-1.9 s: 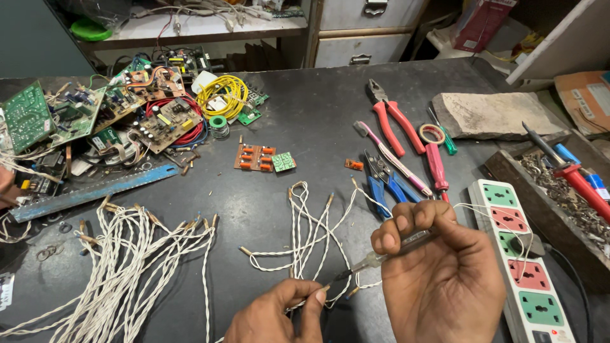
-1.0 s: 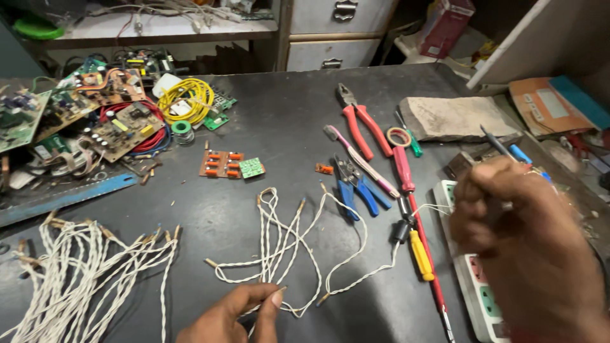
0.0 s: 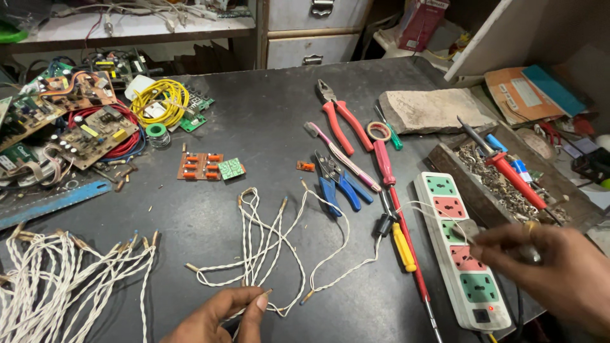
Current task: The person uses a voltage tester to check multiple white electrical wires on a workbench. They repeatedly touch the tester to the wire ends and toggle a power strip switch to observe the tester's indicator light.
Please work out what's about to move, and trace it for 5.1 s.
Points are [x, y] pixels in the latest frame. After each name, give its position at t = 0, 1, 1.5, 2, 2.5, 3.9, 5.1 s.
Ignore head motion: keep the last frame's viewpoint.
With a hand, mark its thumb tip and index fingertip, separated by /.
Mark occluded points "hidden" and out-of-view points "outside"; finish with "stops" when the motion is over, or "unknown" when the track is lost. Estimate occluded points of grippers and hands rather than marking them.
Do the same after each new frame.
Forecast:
clear voltage tester screwdriver: [530, 254] [528, 304] [527, 328] [528, 329] [517, 328] [516, 304] [521, 304]
thin white power lead with black module: [415, 204] [427, 223] [426, 224] [425, 224] [425, 223] [424, 213] [418, 213]
right hand: [478, 252]/[476, 244] [475, 312]/[479, 301] [477, 316]/[481, 303] [470, 311]/[475, 305] [468, 317]/[470, 309] [474, 292]/[473, 268] [482, 291]/[479, 263]

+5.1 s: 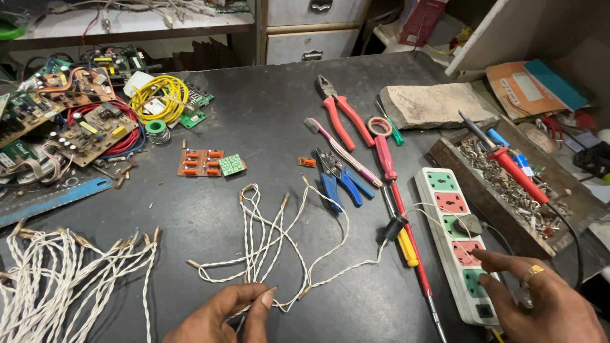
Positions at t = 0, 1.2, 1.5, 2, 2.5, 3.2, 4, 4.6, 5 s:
clear voltage tester screwdriver: [524, 298] [321, 237] [322, 240] [318, 232] [314, 223] [305, 224] [331, 227] [305, 247] [308, 248]
white twisted wire with brass tips: [259, 248] [255, 239] [254, 246] [259, 238] [262, 240] [259, 238] [243, 243] [224, 248] [235, 248]
thin white power lead with black module: [420, 207] [397, 197] stops
left hand: [265, 291]/[255, 288] [253, 295]/[251, 289] [255, 297]/[253, 292] [259, 297]/[254, 294] [267, 285]/[265, 282] [270, 288]/[266, 281] [184, 263]/[178, 257] outside [206, 306]/[169, 288]
right hand: [484, 285]/[482, 257] [380, 186]/[358, 194] [375, 191]/[354, 194] [368, 185]/[343, 189] [358, 177]/[329, 174] [352, 169]/[330, 176] [351, 164]/[346, 187] [269, 265]/[274, 266] [280, 260]/[294, 253]

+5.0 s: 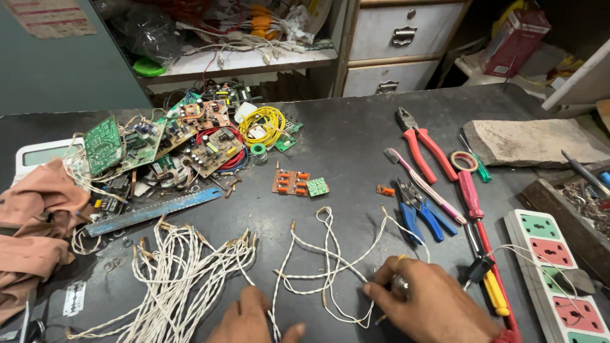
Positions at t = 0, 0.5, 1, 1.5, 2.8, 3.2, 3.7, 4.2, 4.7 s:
clear voltage tester screwdriver: [399, 285] [402, 283] [375, 295] [351, 325] [364, 306] [368, 309] [382, 307] [370, 316] [368, 315]
white twisted wire with brass tips: [324, 272] [317, 271] [312, 273] [312, 277] [308, 288] [320, 287] [325, 289] [316, 288] [316, 287]
left hand: [292, 322]/[260, 299] [171, 313]/[147, 307] [207, 297]/[193, 292] [290, 298]/[272, 315] [258, 282]/[243, 293] [294, 307]/[290, 278] [300, 313]/[300, 295] [303, 312]/[305, 297] [298, 307]/[301, 297]
right hand: [372, 292]/[383, 287] [373, 298]/[375, 298] [342, 298]/[342, 299] [316, 331]/[313, 322] [322, 311]/[318, 296] [329, 308]/[325, 290] [339, 310]/[334, 291] [328, 319]/[317, 297] [326, 317]/[320, 301]

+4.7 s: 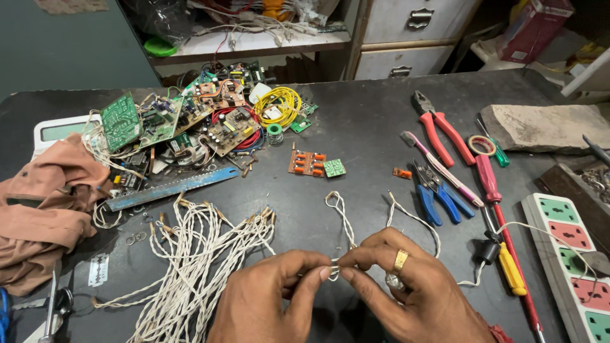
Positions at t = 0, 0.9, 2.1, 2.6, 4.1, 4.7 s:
clear voltage tester screwdriver: [394, 281] [410, 261] [434, 243] [435, 239] [423, 239] [428, 235]
white twisted wire with brass tips: [340, 255] [347, 254] [358, 251] stops
left hand: [321, 274]/[324, 266] [318, 276]/[316, 272] [345, 284]/[341, 284] [342, 284]/[340, 283] [334, 282]/[332, 282] [332, 286]/[333, 285]
right hand: [351, 282]/[345, 267] [375, 254]/[371, 243] [511, 200]/[474, 191] [508, 198]/[473, 191] [487, 195]/[456, 188] [482, 193]/[454, 185]

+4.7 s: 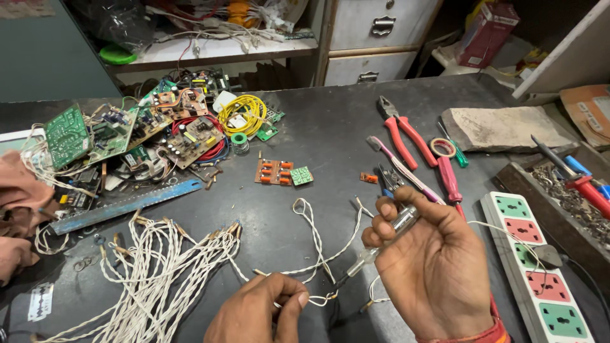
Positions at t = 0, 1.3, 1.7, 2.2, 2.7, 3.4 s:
clear voltage tester screwdriver: [379, 246] [377, 246] [375, 247] [362, 260] [336, 284] [322, 294]
white twisted wire with brass tips: [321, 261] [319, 262] [319, 261] [330, 290] stops
left hand: [294, 301]/[297, 300] [295, 305]/[297, 304] [300, 301]/[302, 293] [323, 283]/[312, 268] [332, 293]/[315, 250] [322, 286]/[322, 244]
right hand: [427, 201]/[400, 196] [422, 202]/[394, 190] [419, 203]/[391, 192] [391, 213]/[361, 208] [354, 231]/[306, 230] [368, 217]/[303, 232]

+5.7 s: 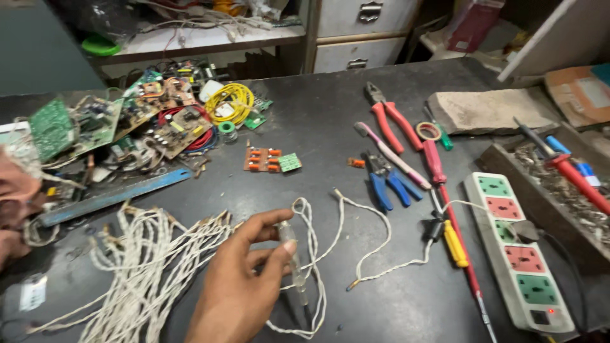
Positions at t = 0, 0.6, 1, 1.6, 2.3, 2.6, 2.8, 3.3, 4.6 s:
thin white power lead with black module: [465, 203] [489, 207] [472, 209] [475, 205] [497, 210] [491, 208] [486, 208] [482, 209] [469, 204]
left hand: [288, 245]/[283, 213] [286, 256]/[280, 225] [298, 245]/[293, 212] [296, 245]/[291, 213] [283, 250]/[282, 222] [281, 251]/[279, 221] [281, 252]/[278, 221] [277, 251]/[274, 223] [288, 244]/[287, 213]
right hand: [583, 254]/[584, 247] [542, 260]/[543, 250] [541, 273]/[538, 263] [541, 255]/[548, 248] [560, 267]/[565, 262] [551, 264]/[557, 259] [548, 264]/[555, 258] [544, 269]/[551, 263] [536, 259]/[541, 256]

